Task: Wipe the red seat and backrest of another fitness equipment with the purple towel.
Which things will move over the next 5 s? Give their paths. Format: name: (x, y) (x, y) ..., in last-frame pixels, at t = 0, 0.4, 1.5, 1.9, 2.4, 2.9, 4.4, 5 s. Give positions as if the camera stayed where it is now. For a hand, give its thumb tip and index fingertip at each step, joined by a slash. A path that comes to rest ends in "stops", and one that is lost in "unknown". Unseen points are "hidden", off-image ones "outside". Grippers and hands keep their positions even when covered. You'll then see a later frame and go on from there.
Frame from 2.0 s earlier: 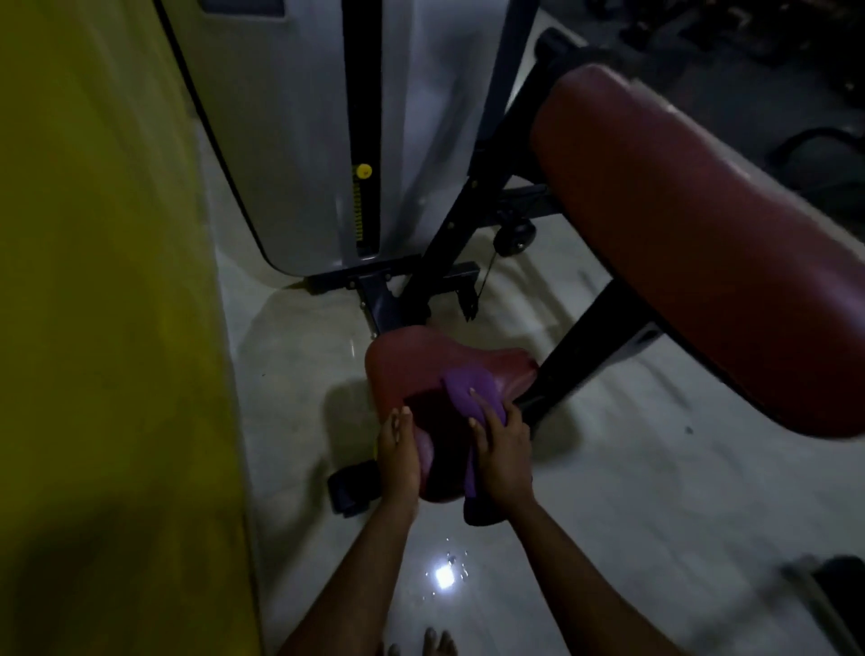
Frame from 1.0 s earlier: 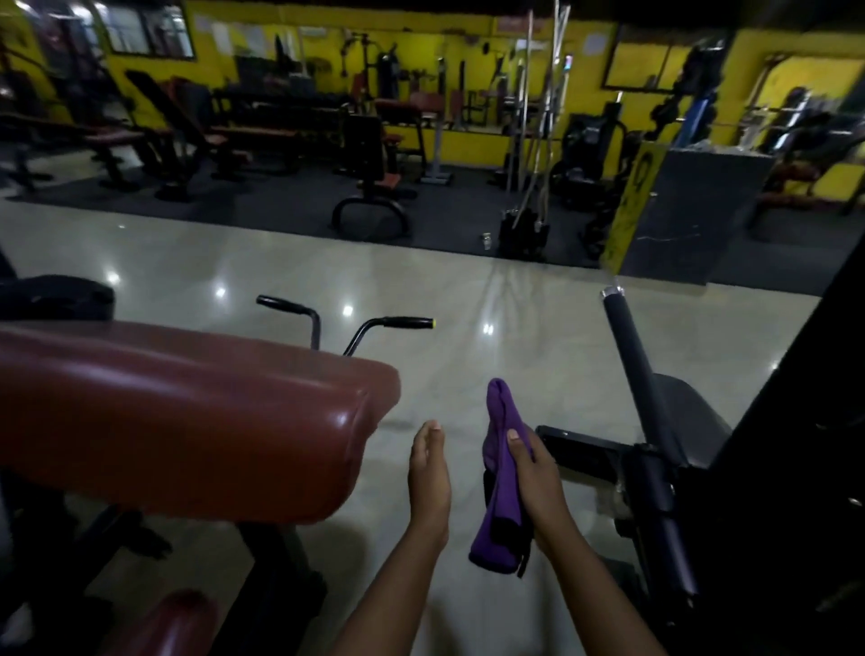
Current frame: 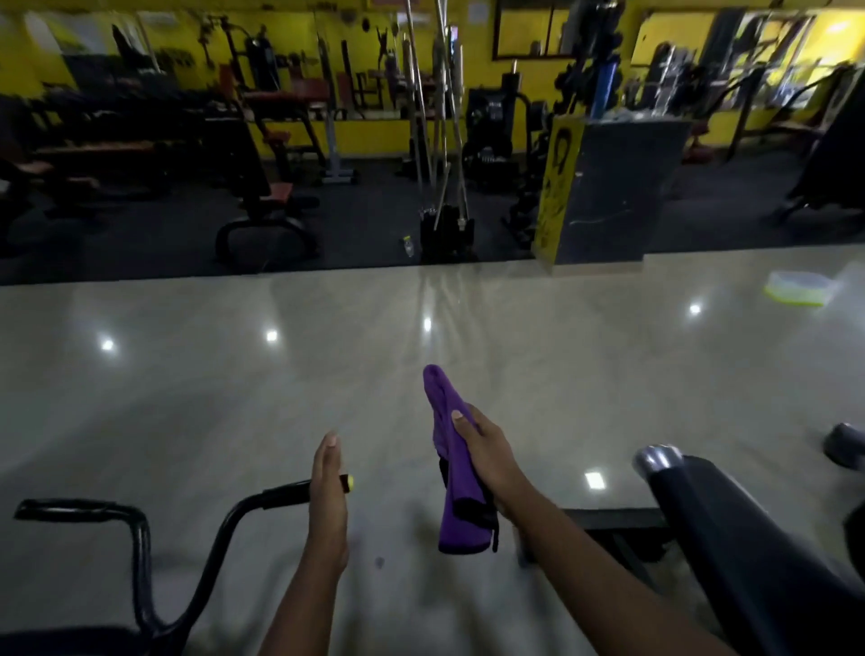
purple towel: (457, 463) (391, 391) (133, 273) (18, 251) outside outside outside hidden
left hand: (331, 439)/(332, 427) (295, 375)/(293, 372) (53, 279)/(40, 292) outside outside outside unknown
right hand: (447, 408)/(442, 399) (379, 348)/(377, 348) (105, 254)/(99, 260) outside outside outside outside unknown

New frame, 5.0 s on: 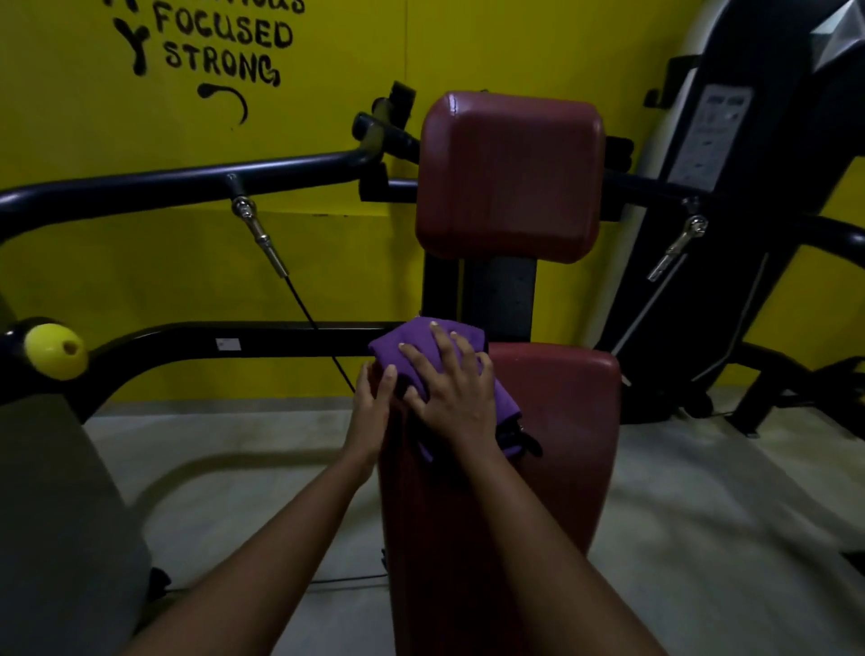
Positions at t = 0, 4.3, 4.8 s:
left hand: (400, 373)/(383, 360) (434, 605)/(409, 555) (430, 606)/(406, 560)

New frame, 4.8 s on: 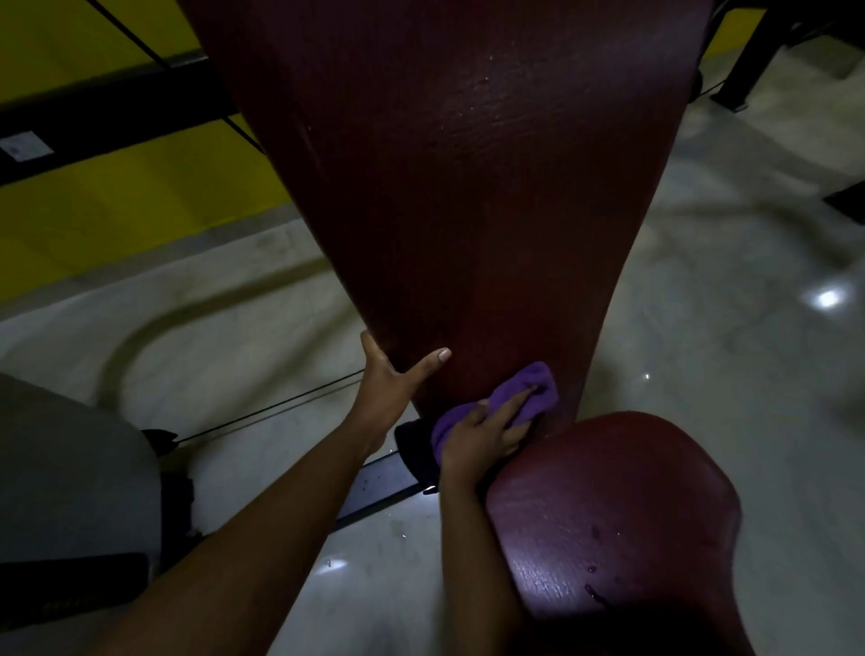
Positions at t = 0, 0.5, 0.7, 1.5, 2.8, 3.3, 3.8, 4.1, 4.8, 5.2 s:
purple towel: hidden (459, 443) (514, 414) outside (663, 174) (656, 196) (601, 335) (596, 348) (631, 311) (603, 314)
left hand: (443, 353)/(394, 316) (380, 361)/(360, 342) (416, 362)/(381, 299) outside (620, 66)/outside (591, 238)/(637, 163) (569, 283)/(616, 223) (560, 331)/(596, 282) (633, 302)/(610, 233) (567, 234)/(615, 217)

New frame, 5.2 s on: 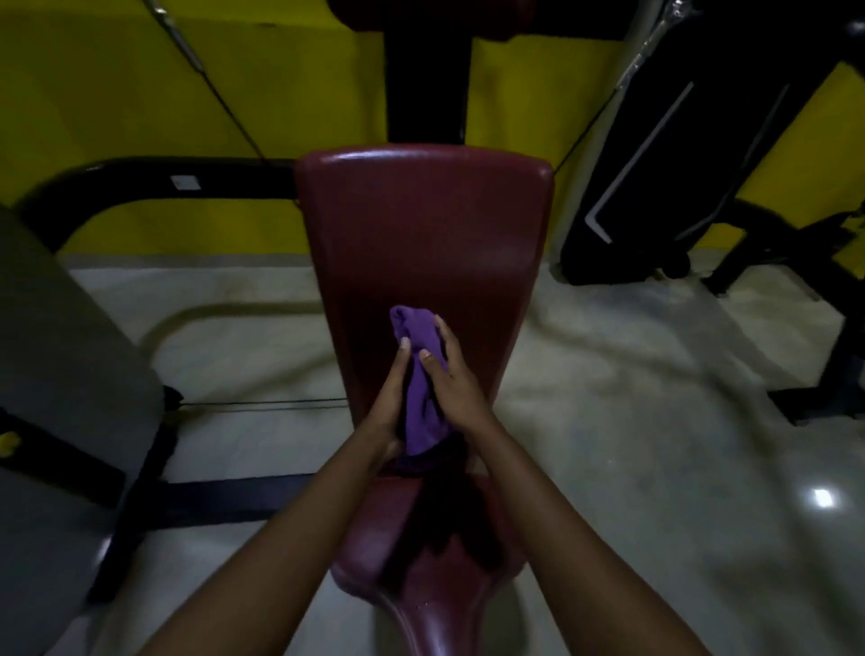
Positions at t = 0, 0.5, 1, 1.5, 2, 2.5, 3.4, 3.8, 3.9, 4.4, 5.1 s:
purple towel: (420, 385) (288, 322) (303, 262) (314, 310) (338, 401) (341, 411) (367, 390) (442, 256) (441, 187) outside outside
left hand: (410, 347)/(442, 347) (265, 282)/(283, 289) (298, 235)/(306, 258) (289, 273)/(312, 290) (322, 383)/(339, 385) (325, 389)/(344, 394) (335, 335)/(390, 332) (347, 162)/(369, 159) (329, 97)/(337, 89) outside outside
right hand: (418, 354)/(428, 320) (351, 244)/(330, 201) (348, 225)/(334, 177) (352, 256)/(333, 214) (364, 337)/(333, 318) (364, 338)/(335, 320) (354, 375)/(374, 310) (438, 199)/(475, 158) (452, 136)/(490, 98) outside outside

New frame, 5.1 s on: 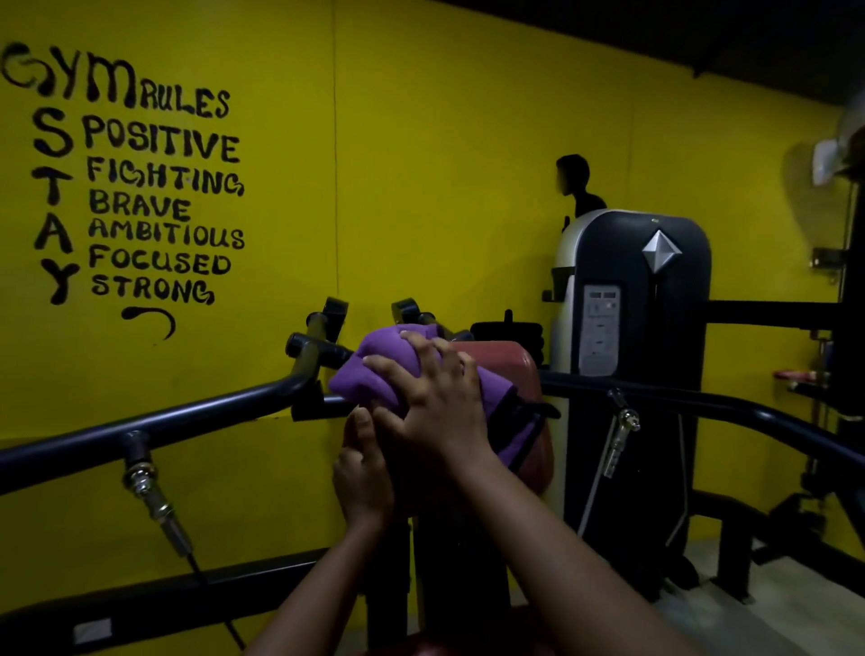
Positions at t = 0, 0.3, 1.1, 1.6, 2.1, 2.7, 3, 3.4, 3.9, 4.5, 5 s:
purple towel: (426, 381) (485, 365) (514, 474) (497, 492) (414, 411) (415, 420) (478, 373) (484, 436) (498, 446) (501, 619) outside
left hand: (360, 413)/(369, 406) (401, 410)/(374, 397) (403, 417)/(374, 402) (400, 419)/(375, 400) (320, 409)/(342, 404) (321, 400)/(365, 399) (389, 401)/(383, 401) (394, 398)/(383, 405) (395, 397)/(382, 407) (360, 596)/(360, 578) outside
right hand: (374, 399)/(376, 353) (446, 345)/(458, 323) (484, 454)/(534, 467) (476, 473)/(514, 466) (362, 419)/(370, 367) (372, 425)/(375, 378) (440, 361)/(451, 330) (445, 420)/(477, 389) (457, 436)/(487, 403) (496, 625)/(479, 536) outside

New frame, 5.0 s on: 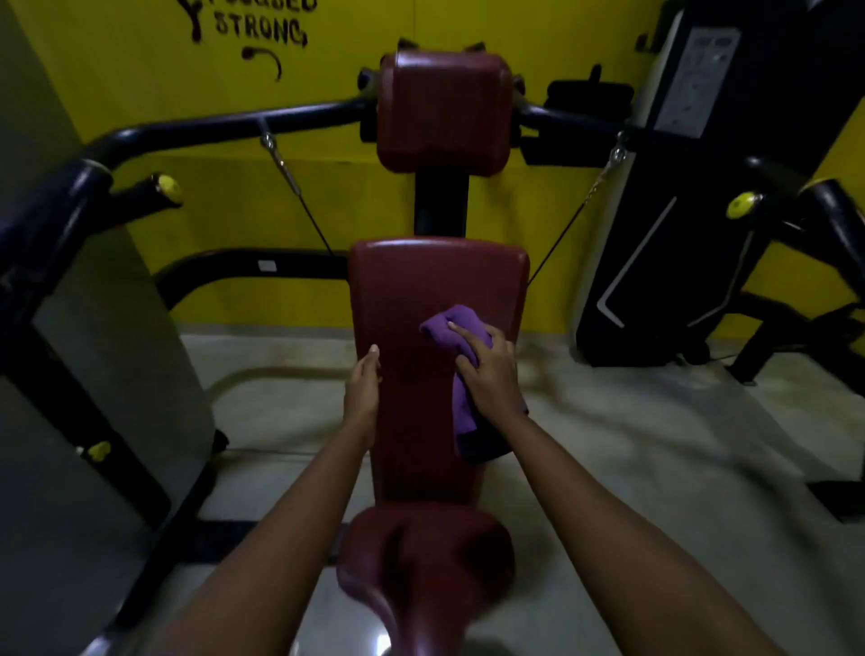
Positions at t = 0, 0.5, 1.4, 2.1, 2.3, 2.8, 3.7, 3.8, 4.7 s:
purple towel: (468, 372) (463, 543) (432, 546) (374, 541) (387, 561) (374, 506) (453, 504) (471, 510) (468, 633)
left hand: (376, 349)/(389, 354) (358, 542)/(376, 543) (391, 592)/(396, 612) (388, 595)/(389, 611) (393, 593)/(394, 613) (376, 552)/(363, 601) (388, 555)/(376, 603) (399, 562)/(384, 611) (410, 572)/(401, 612)
right hand: (460, 357)/(454, 323) (452, 520)/(441, 486) (413, 551)/(386, 538) (364, 589)/(346, 588) (375, 602)/(364, 605) (342, 522)/(338, 516) (421, 499)/(422, 491) (437, 500)/(438, 491) (450, 605)/(486, 591)

